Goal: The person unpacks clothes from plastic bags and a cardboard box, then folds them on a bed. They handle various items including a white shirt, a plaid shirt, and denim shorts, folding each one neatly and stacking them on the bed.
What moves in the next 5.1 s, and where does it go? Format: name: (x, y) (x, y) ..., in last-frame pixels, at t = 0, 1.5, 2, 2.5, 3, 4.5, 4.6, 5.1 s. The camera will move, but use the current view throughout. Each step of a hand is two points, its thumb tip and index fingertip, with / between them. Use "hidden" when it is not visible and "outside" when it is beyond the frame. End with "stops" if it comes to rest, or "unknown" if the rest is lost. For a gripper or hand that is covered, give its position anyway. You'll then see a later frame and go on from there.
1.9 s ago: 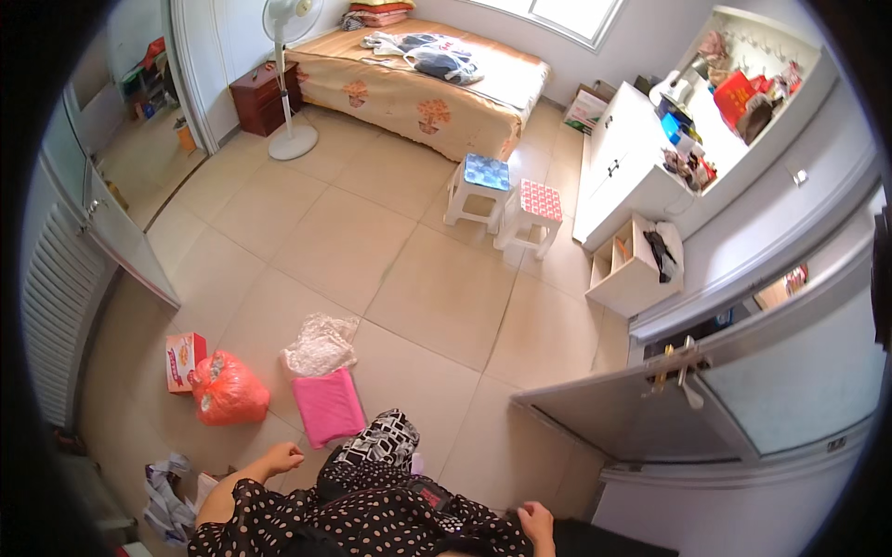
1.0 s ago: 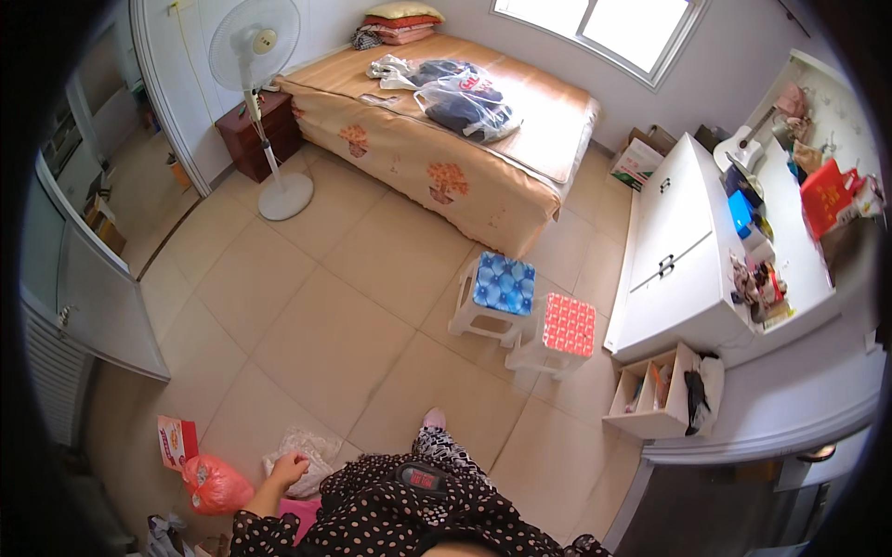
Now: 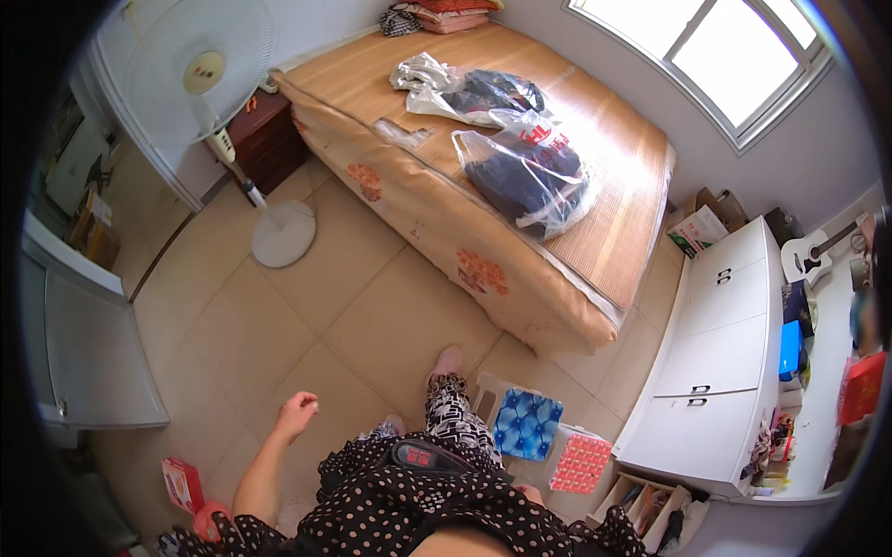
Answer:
clear plastic bag of clothes with red print: (527, 178) (529, 177) (566, 218) (568, 180) (568, 198) (526, 187) stops
white shorts: (422, 75) (422, 75) (422, 75) (422, 75) (422, 75) (422, 69) (417, 70) (399, 80)
left hand: (314, 405)/(315, 400) (496, 171)/(495, 169) (562, 234)/(555, 219) (523, 165)/(527, 145) (505, 194)/(504, 195) (405, 94)/(411, 89) (403, 101)/(404, 97) (385, 118)/(387, 115)
right hand: (510, 488)/(509, 487) (481, 311)/(479, 318) unknown

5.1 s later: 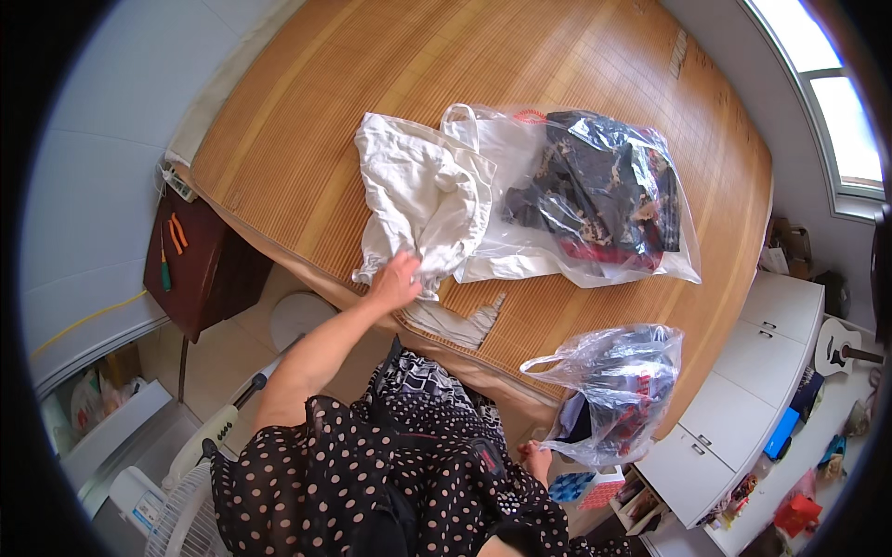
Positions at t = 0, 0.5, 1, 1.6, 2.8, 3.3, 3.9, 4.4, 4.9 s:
clear plastic bag of clothes with red print: (616, 393) (618, 394) (621, 393) (620, 393) (627, 391) (624, 399) (617, 399) (636, 413) (636, 413)
white shorts: (422, 202) (349, 184) (327, 185) (356, 211) (317, 203) (345, 203) (384, 230) (541, 401) (543, 405)
left hand: (416, 284)/(415, 268) (267, 243)/(280, 242) (396, 233)/(389, 207) (445, 316)/(446, 284) (325, 258)/(320, 256) (321, 233)/(313, 241) (350, 245)/(359, 217) (466, 402)/(497, 384) (500, 345)/(511, 320)
right hand: (528, 443)/(530, 441) (531, 444)/(529, 444) (538, 445)/(533, 448) (540, 441)/(536, 443) (546, 439)/(543, 443) (537, 449)/(537, 450) (555, 456)/(578, 458) (483, 423)/(525, 387) (530, 419)/(543, 399)

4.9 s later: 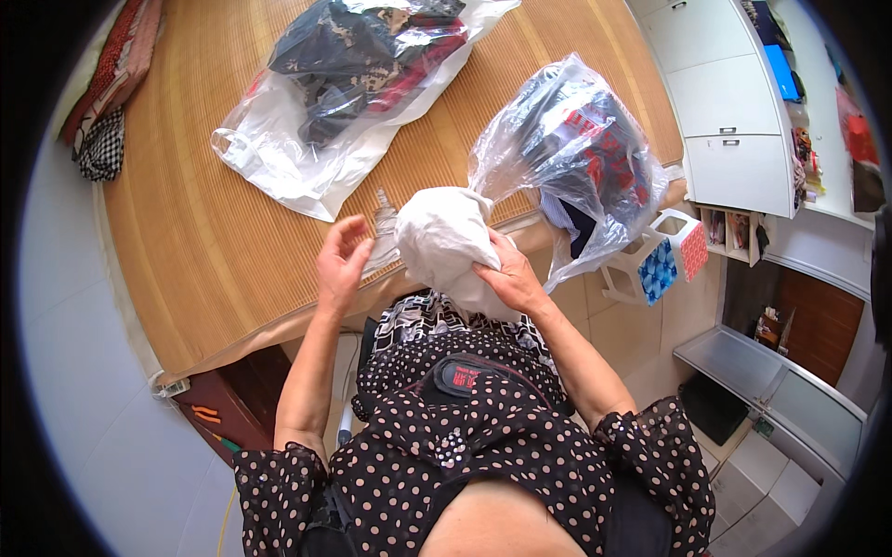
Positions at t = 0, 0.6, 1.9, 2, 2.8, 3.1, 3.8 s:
clear plastic bag of clothes with red print: (576, 164) (576, 164) (576, 164) (576, 164) (599, 160) (654, 176) (698, 177)
white shorts: (450, 248) (446, 241) (396, 231) (393, 233) (492, 270) (554, 250) (625, 171)
right hand: (477, 267)/(470, 239) (493, 220)/(456, 222) (513, 271)/(508, 272) (528, 277)/(525, 279) (567, 267)/(558, 260) (621, 299)/(614, 292) (701, 286)/(691, 245)

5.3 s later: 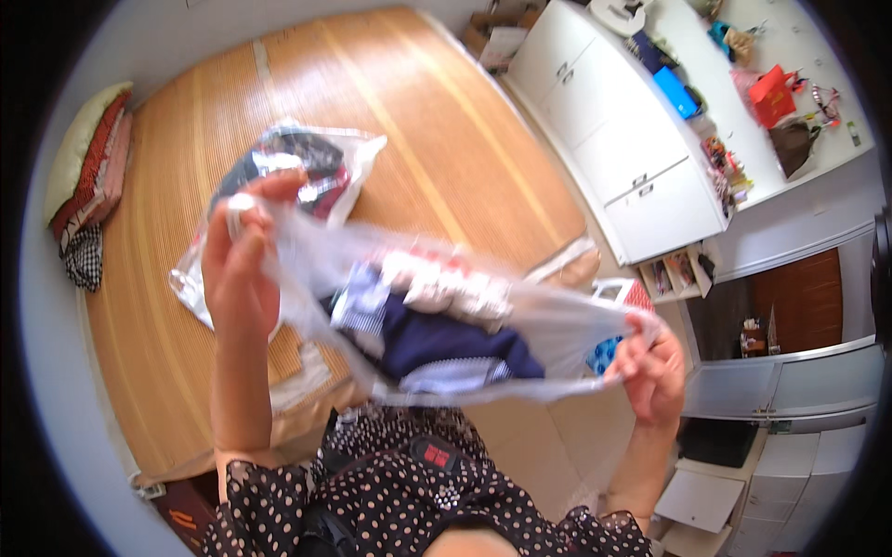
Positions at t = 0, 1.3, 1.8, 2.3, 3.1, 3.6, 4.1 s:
clear plastic bag of clothes with red print: (432, 320) (319, 368) (341, 272) (382, 251) (357, 263) (381, 256) (381, 256)
white shorts: (443, 287) hidden hidden (395, 231) (365, 237) (406, 225) (406, 225)
left hand: (261, 232)/(272, 220) (363, 349)/(375, 356) (303, 170)/(316, 198) (392, 359)/(397, 356) (397, 387)/(381, 385) (532, 299)/(521, 304) (577, 259)/(568, 263)
right hand: (637, 355)/(625, 321) (388, 347)/(383, 332) (481, 424)/(484, 414) (512, 484)/(509, 483) (587, 437)/(584, 438) (625, 347)/(622, 350) (659, 307)/(657, 311)

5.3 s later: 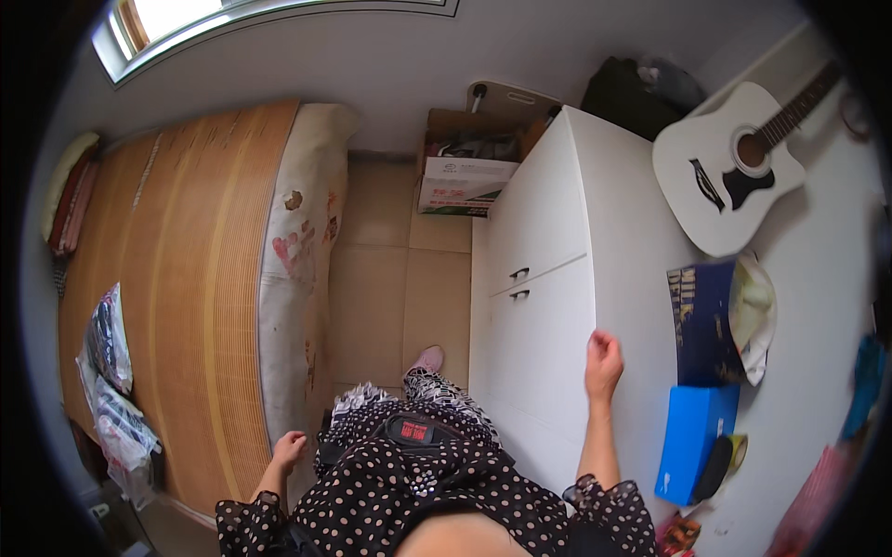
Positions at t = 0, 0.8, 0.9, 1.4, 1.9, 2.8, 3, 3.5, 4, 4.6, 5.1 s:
small plastic bag with blue denim: (669, 84) (669, 84) (669, 84) (671, 77) (539, 51) (162, 255) stops
gray garment: (477, 146) (477, 146) (477, 146) (477, 146) (477, 146) (477, 146) (477, 146) (481, 152) (376, 176) (329, 241) (411, 149)
left hand: (305, 438)/(306, 435) (504, 136)/(516, 119) (584, 102)/(597, 82) (663, 87)/(662, 70) (515, 5)/(508, 4) (440, 163)/(438, 153) (483, 175)/(479, 154) (459, 166)/(458, 158) (313, 191)/(310, 182) (286, 253)/(282, 245) (446, 176)/(446, 171)
right hand: (592, 342)/(596, 334) (612, 208)/(616, 203) (612, 210)/(616, 205) (609, 213)/(614, 208) (617, 211)/(620, 208) (595, 174)/(602, 162) (597, 178)/(603, 165) stops

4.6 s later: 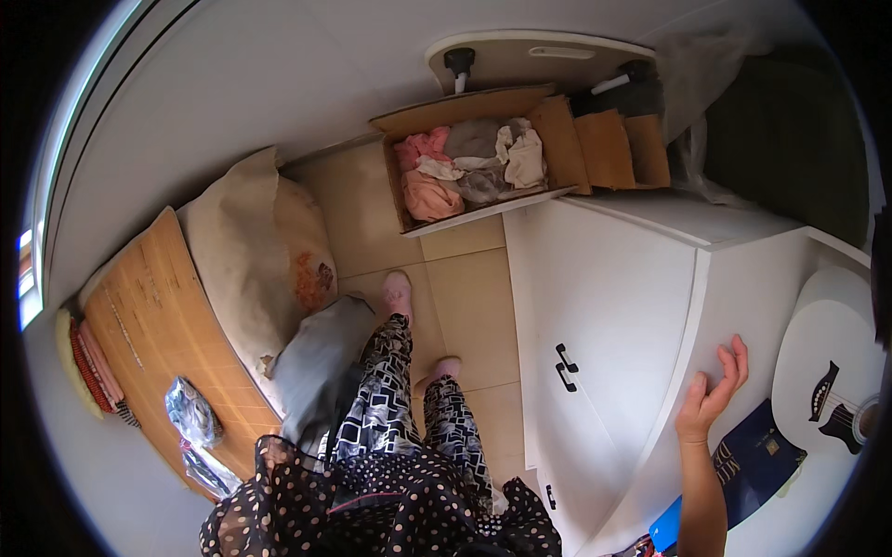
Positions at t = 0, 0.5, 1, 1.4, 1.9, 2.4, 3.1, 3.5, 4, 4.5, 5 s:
gray garment: (323, 365) (363, 214) stops
pale peach garment: (431, 196) (431, 196) (434, 197) (428, 193) (432, 210) (435, 205) (478, 190) (455, 193) (443, 206) (467, 204) (416, 197)
bright pink garment: (422, 146) (422, 146) (422, 146) (422, 146) (450, 171) (439, 158) (561, 172) (520, 157) (504, 183) (522, 175) (429, 153)
left hand: (294, 426)/(284, 410) (438, 241)/(435, 223) (439, 214)/(443, 209) (418, 175)/(412, 166) (485, 224)/(488, 226) (469, 195)/(460, 189) (566, 189)/(561, 170) (514, 166)/(504, 156) (499, 222)/(496, 205) (527, 213)/(526, 198) (480, 192)/(491, 163)
right hand: (704, 379)/(724, 352) (707, 379)/(726, 350) (709, 388)/(728, 359) (709, 389)/(730, 361) (714, 391)/(734, 363) (717, 387)/(736, 361) (724, 392)/(743, 368) (720, 387)/(740, 362) stops

